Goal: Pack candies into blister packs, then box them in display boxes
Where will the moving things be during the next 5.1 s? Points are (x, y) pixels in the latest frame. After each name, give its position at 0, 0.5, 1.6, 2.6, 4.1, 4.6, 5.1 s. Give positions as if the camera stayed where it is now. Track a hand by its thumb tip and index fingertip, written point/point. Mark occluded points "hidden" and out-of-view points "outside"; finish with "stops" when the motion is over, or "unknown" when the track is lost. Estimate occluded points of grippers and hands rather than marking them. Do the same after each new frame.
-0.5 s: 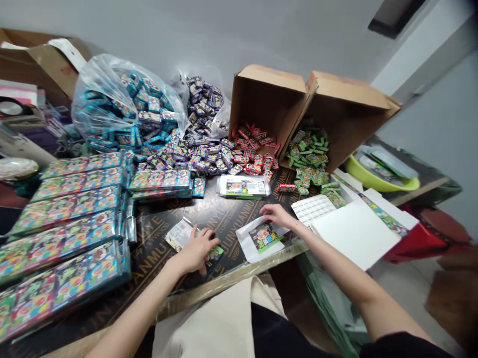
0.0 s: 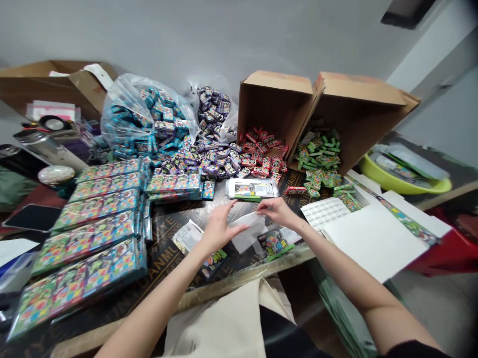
candy blister pack in clear sleeve: (199, 248) (199, 248) (223, 241) (220, 258) (203, 194) (175, 181) (174, 182)
flat printed plastic sleeve: (278, 242) (278, 242) (278, 242) (278, 242) (272, 243) (274, 217) (263, 194)
blank white backing paper: (249, 231) (247, 243) hidden hidden hidden hidden hidden
left hand: (245, 227)/(239, 208) (241, 219)/(240, 227) (222, 231)/(215, 220) (215, 244)/(221, 242) (197, 209)/(199, 194) (199, 193)/(197, 180) (214, 219)/(212, 210)
right hand: (259, 212)/(258, 214) (264, 209)/(264, 193) (428, 260)/(441, 253) (237, 241)/(233, 229) (276, 243)/(270, 221) (271, 206)/(271, 203) (299, 211)/(309, 198)

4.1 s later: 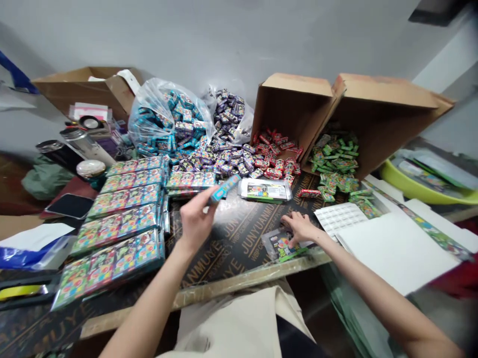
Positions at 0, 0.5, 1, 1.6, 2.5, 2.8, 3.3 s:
candy blister pack in clear sleeve: (223, 190) (194, 177) stops
flat printed plastic sleeve: (285, 244) (288, 218) (277, 194) stops
white sheet of small labels: (340, 217) (340, 217) (342, 212) (307, 203) (251, 211) (266, 222) (280, 236)
left hand: (219, 203)/(220, 189) (216, 189)/(215, 177) (230, 215)/(227, 207) (265, 222)/(263, 217) (246, 234)/(243, 228) (251, 222)/(248, 224) (274, 213)/(268, 215)
right hand: (289, 244)/(284, 222) (286, 206)/(286, 204) (314, 214)/(325, 201) (297, 229)/(292, 227) (267, 235)/(264, 224) (280, 224)/(281, 224) (287, 213)/(287, 212)

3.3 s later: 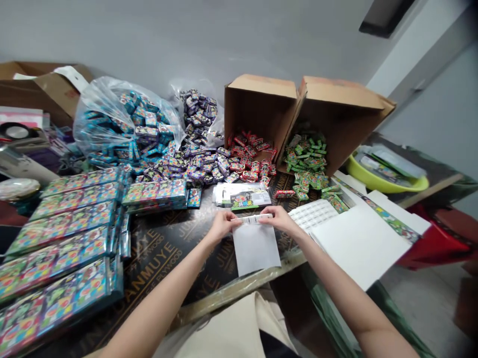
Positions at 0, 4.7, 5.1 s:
white sheet of small labels: (255, 245) (254, 224) (254, 224)
printed cardboard display box: (362, 239) (244, 218) (233, 242)
left hand: (245, 222)/(239, 225) (175, 195)/(193, 188) (167, 227)/(190, 212)

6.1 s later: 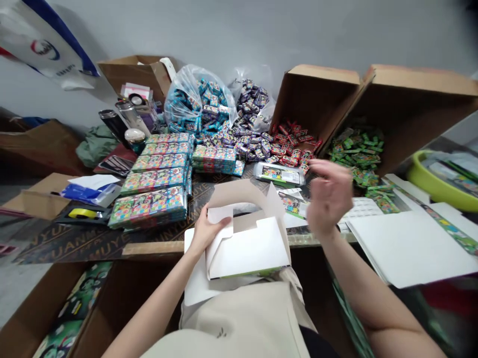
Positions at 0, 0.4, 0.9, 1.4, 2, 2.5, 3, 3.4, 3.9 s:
printed cardboard display box: (246, 244) (246, 240) (246, 246) (251, 246) (282, 250) (254, 203) (244, 204) stops
stack of colorful candy packs: (149, 207) (149, 207) (149, 207) (149, 207) (149, 207) (149, 207) (149, 207) (148, 212) (153, 219)
left hand: (228, 219)/(213, 202) (221, 220)/(210, 202) (230, 232)/(223, 215) (218, 224)/(213, 215) (260, 244)/(250, 213) (264, 238)/(272, 235) (94, 213)/(102, 217) (112, 214)/(124, 225) (129, 227)/(137, 219)
right hand: (297, 187)/(294, 171) (255, 216)/(263, 183) (253, 226)/(246, 206) (259, 228)/(252, 198) (319, 189)/(290, 185) (280, 211)/(279, 191) (220, 205)/(214, 202) (171, 193)/(179, 207) (168, 210)/(182, 194)

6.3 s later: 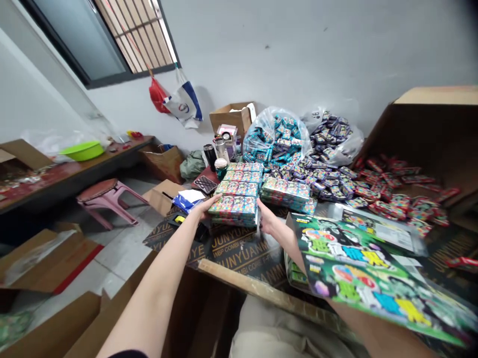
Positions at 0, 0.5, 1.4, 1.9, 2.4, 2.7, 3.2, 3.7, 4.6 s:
printed cardboard display box: (344, 266) (344, 266) (344, 266) (344, 266) (333, 259) (338, 248) (336, 258) (338, 254) (338, 254)
stack of colorful candy packs: (235, 209) (237, 218) (246, 234) (246, 233) (325, 231) (328, 220) (322, 230) (333, 233) (326, 241)
left hand: (225, 195)/(224, 204) (225, 217)/(228, 217) unknown
right hand: (252, 196)/(245, 204) (258, 209)/(255, 211) (249, 256)/(239, 216) (249, 256)/(239, 214) (348, 267)/(326, 205) (334, 236)/(319, 199) (330, 252)/(316, 209) (342, 243)/(336, 215) (338, 248)/(334, 226)

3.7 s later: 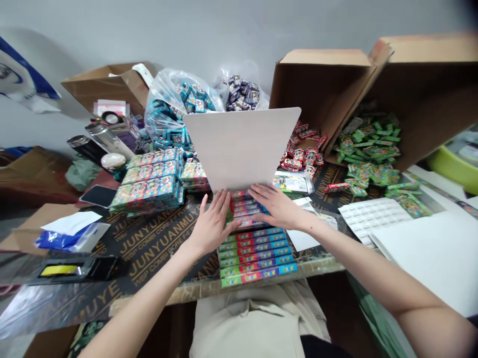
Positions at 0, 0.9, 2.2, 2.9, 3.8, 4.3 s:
printed cardboard display box: (252, 234) (252, 234) (246, 224) (245, 228) (244, 237) (245, 230)
left hand: (239, 223)/(234, 195) (240, 230)/(240, 206) (217, 201)/(215, 198) (198, 219)/(204, 205) (229, 275)/(222, 240) (232, 260)/(210, 229)
right hand: (251, 220)/(246, 192) (252, 223)/(249, 201) (254, 193)/(256, 187) unknown

